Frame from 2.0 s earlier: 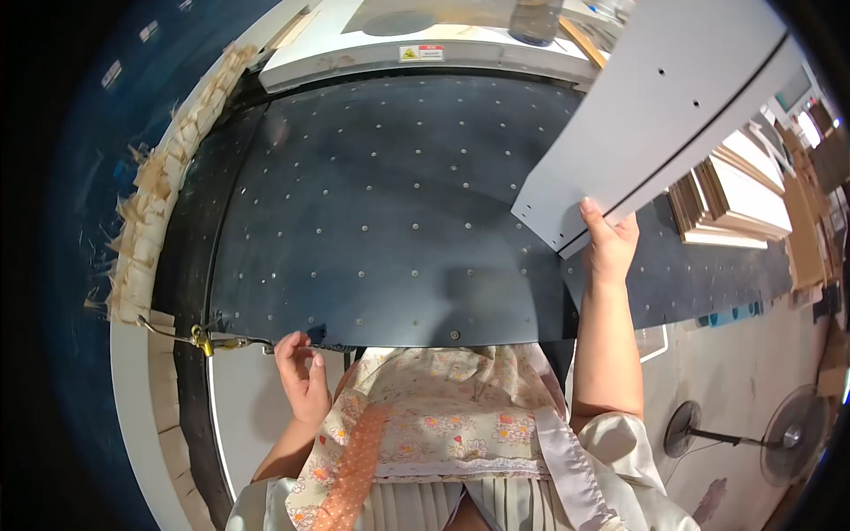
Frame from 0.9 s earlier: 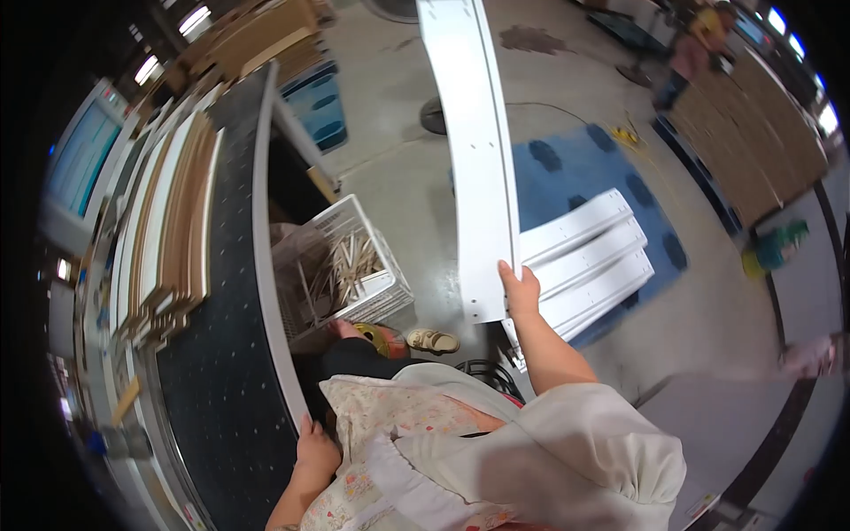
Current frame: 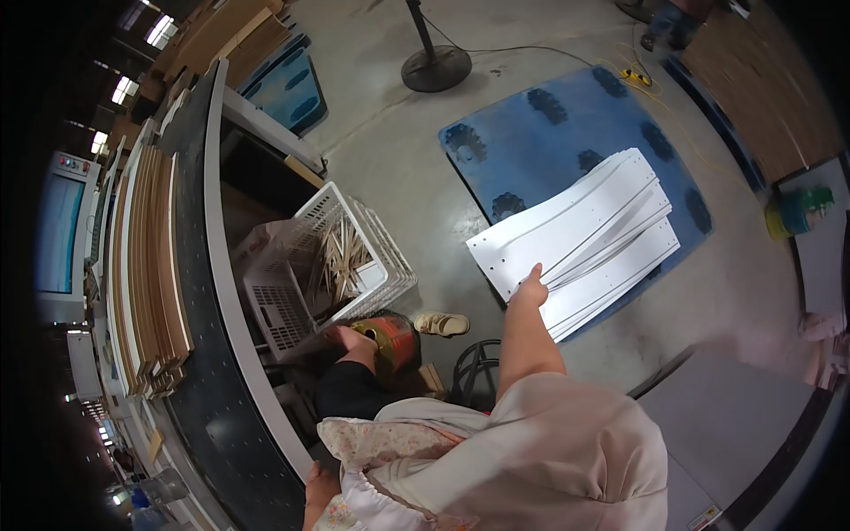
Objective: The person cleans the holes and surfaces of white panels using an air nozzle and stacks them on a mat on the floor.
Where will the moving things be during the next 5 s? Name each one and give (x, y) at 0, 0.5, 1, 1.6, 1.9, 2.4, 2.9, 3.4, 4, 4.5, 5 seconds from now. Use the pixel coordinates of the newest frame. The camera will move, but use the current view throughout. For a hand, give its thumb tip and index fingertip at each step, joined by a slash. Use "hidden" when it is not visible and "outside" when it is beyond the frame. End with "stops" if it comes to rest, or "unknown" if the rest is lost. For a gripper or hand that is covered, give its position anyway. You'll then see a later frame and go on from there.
left hand: (337, 483)/(333, 484) (334, 488)/(331, 486) (333, 475)/(333, 473) (334, 479)/(326, 470) (346, 489)/(340, 482) (341, 491)/(337, 489) (314, 512)/(291, 503) (302, 523)/(293, 520) outside outside outside
right hand: (538, 265)/(531, 280) (522, 255)/(522, 268) (448, 357)/(456, 354) (476, 303)/(483, 296) (478, 293)/(484, 285) (451, 340)/(459, 330) (274, 317)/(268, 315) (280, 518)/(274, 523) (294, 530)/outside stops

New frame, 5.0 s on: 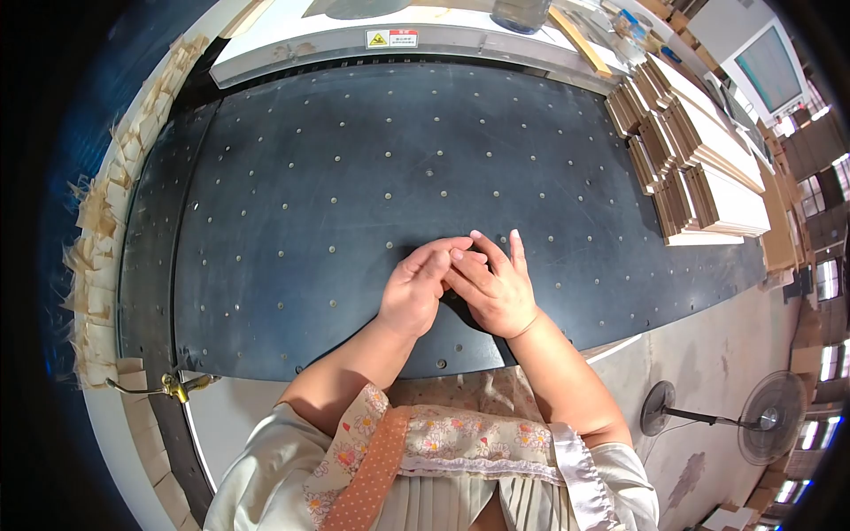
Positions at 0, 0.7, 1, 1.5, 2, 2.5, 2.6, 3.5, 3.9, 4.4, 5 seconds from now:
left hand: (448, 256)/(467, 243) (455, 266)/(467, 236) (455, 264)/(466, 236) (454, 261)/(462, 233) (446, 284)/(451, 276) (446, 304)/(452, 298) (446, 309)/(453, 305) (410, 293)/(413, 287) (440, 315)/(443, 309) (443, 328)/(452, 313) (420, 309)/(417, 308)
right hand: (463, 283)/(445, 267) (463, 283)/(447, 265) (464, 283)/(446, 265) (468, 282)/(448, 262) (467, 319)/(459, 307) (469, 335)/(461, 321) (471, 337)/(462, 324) (471, 351)/(460, 347) stops

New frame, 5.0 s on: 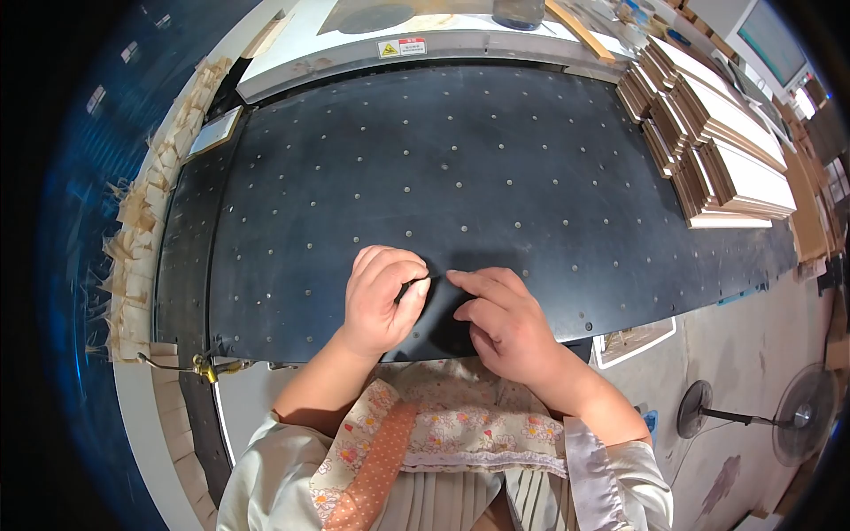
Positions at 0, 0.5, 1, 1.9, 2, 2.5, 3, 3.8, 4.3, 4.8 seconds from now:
left hand: (425, 279)/(421, 277) (391, 252)/(398, 246) (396, 246)/(404, 239) (418, 252)/(395, 265) (418, 253)/(396, 264) (421, 251)/(402, 262) (421, 247)/(397, 262) (382, 225)/(365, 242) (223, 166)/(202, 169) (222, 142)/(204, 144)
right hand: (474, 325)/(468, 314) (442, 296)/(426, 289) (418, 231)/(417, 232) (421, 229)/(433, 236) (423, 229)/(426, 233) (430, 235)/(417, 229) (438, 238)/(420, 234) (447, 224)/(435, 218) (446, 208)/(442, 200) (427, 211)/(427, 200)

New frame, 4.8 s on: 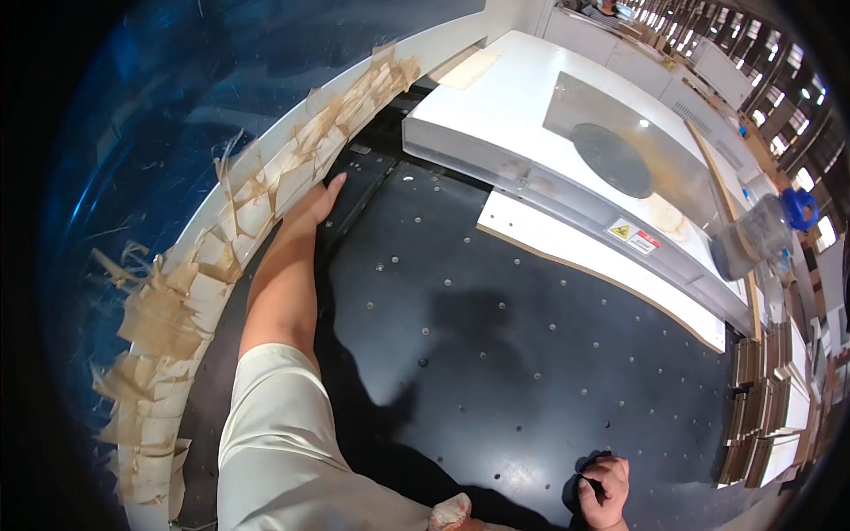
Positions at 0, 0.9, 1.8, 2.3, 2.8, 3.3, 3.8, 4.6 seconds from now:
white drilled panel with curved edge: (611, 265) (611, 265) (611, 265) (611, 265) (620, 277) (628, 303) (619, 383) (603, 492)
left hand: (343, 176)/(315, 157) outside outside/(634, 514) (610, 369)/(624, 335) (653, 324)/(655, 289) (652, 352)/(653, 330) (630, 400)/(635, 368) (597, 507)/(608, 477)
right hand: (584, 483)/(589, 474) outside outside outside (601, 512)/(604, 506) (603, 516)/(607, 508) (600, 525)/(603, 519) (757, 479)/(767, 473)

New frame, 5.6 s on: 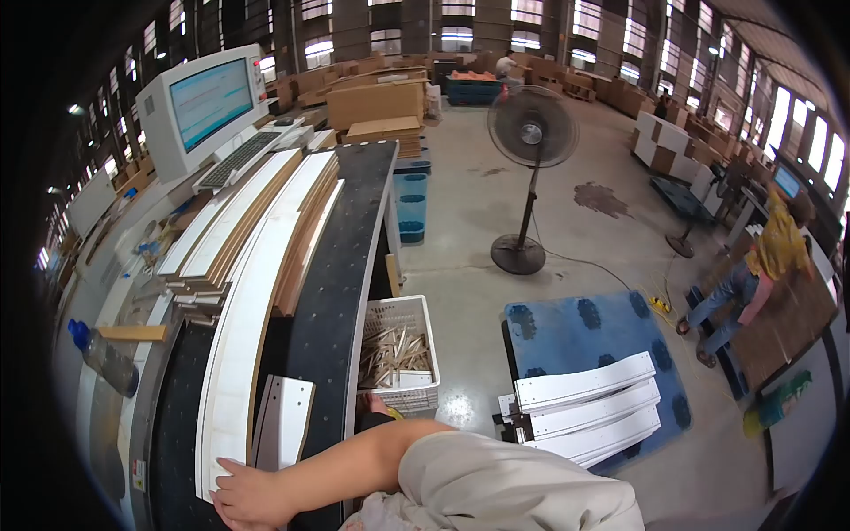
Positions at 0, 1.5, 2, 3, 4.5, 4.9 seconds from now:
white drilled panel with curved edge: (283, 431) (283, 431) (283, 431) (283, 431) (251, 481) (249, 503)
white grooved panel: (252, 299) (193, 513) (180, 522) outside outside outside
left hand: (211, 487)/(217, 461) (207, 521)/(185, 512) (177, 512)/(171, 506) (152, 511)/(165, 526) outside/(250, 530) outside
right hand: (248, 516)/(234, 501) outside outside outside outside outside/(243, 519)

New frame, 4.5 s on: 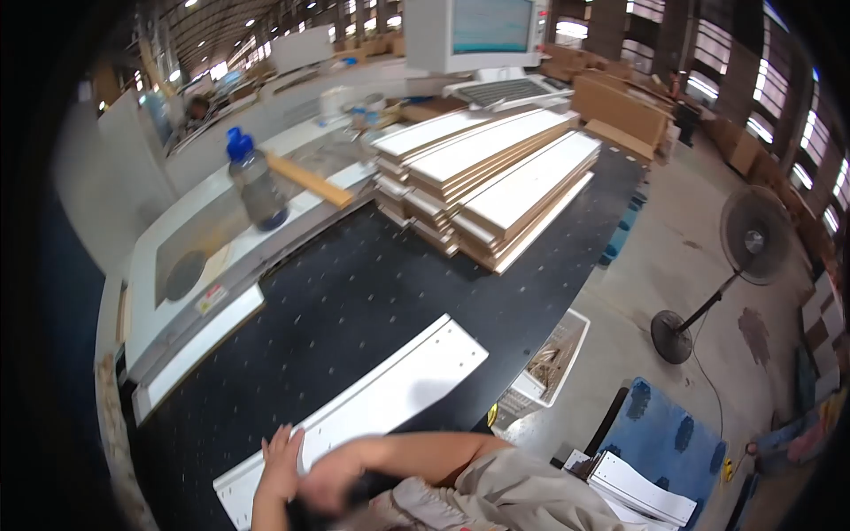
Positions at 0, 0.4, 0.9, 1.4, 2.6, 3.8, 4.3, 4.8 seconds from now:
white drilled panel with curved edge: (361, 414) (348, 426) (281, 400) (270, 397) stops
brass air nozzle gun: outside outside outside outside (226, 527) outside stops
left hand: (315, 478)/(298, 432) (323, 489)/(298, 451) outside outside (242, 529)/outside outside stops
right hand: (332, 504)/(321, 506) (325, 456)/(305, 425) (286, 409)/(273, 382) (288, 405)/(260, 371) stops

